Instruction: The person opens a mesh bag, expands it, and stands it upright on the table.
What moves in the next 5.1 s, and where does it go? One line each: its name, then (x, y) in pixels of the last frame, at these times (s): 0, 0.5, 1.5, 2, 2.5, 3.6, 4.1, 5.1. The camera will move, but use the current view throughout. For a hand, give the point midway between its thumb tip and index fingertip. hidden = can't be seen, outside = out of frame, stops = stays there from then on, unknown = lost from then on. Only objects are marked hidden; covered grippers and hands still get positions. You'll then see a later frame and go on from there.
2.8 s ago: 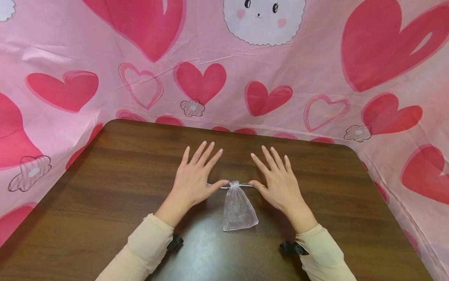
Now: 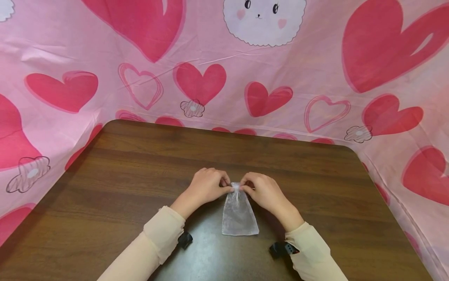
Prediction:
sheer white mesh drawstring bag: (239, 212) (234, 215) (235, 214) (233, 212) (230, 211) (229, 209) (230, 205) (233, 202)
left hand: (232, 190) (234, 190) (234, 193) (235, 192) (232, 190) (227, 189) (225, 188) (221, 187)
right hand: (240, 190) (241, 193) (245, 193) (244, 192) (245, 192) (249, 192) (251, 192) (253, 190)

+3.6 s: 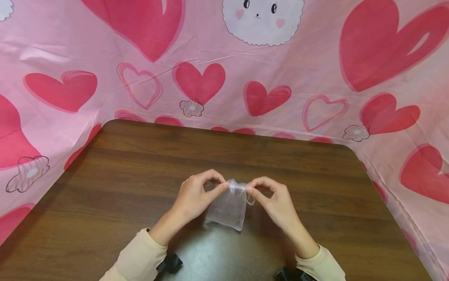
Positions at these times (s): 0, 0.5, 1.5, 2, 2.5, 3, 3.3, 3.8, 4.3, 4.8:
sheer white mesh drawstring bag: (229, 207) (230, 204) (233, 200) (232, 197) (231, 195) (231, 192) (231, 191) (229, 188) (231, 185) (232, 186)
left hand: (227, 188) (224, 186) (220, 185) (219, 184) (216, 183) (215, 182) (217, 186) (217, 189) (220, 185) (221, 185)

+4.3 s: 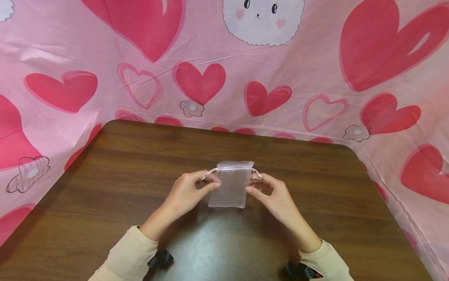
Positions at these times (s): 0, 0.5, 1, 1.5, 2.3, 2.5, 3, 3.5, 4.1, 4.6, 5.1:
right hand: (247, 186) (247, 187) (251, 182) (247, 186) (250, 188) (252, 186) (248, 190) (253, 185) (251, 189) (258, 181) (240, 187)

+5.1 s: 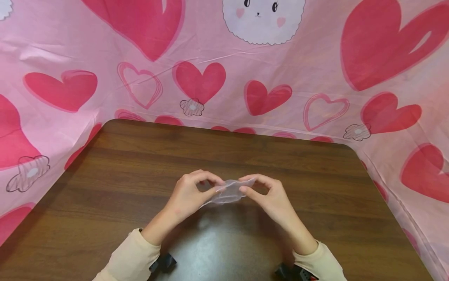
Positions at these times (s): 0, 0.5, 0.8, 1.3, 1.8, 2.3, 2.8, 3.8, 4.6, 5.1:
left hand: (222, 189) (225, 190) (227, 190) (232, 190) (230, 196) (226, 187) (234, 187) (230, 184) stops

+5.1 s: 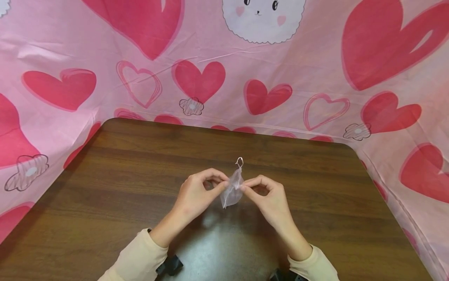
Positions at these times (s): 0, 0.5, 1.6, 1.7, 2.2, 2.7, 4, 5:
right hand: (242, 188) (239, 191) (236, 191) (236, 190) (237, 194) (238, 190) (237, 193) (232, 192)

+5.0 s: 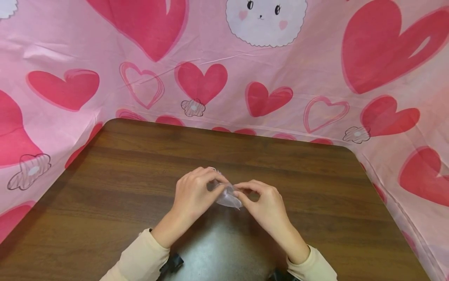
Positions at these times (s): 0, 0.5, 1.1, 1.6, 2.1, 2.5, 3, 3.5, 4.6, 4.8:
left hand: (227, 185) (230, 190) (226, 192) (235, 196) (228, 189) (225, 182) (224, 181) (235, 184) (231, 182) (232, 182)
right hand: (234, 193) (237, 194) (237, 196) (240, 196) (241, 190) (239, 189) (244, 187) stops

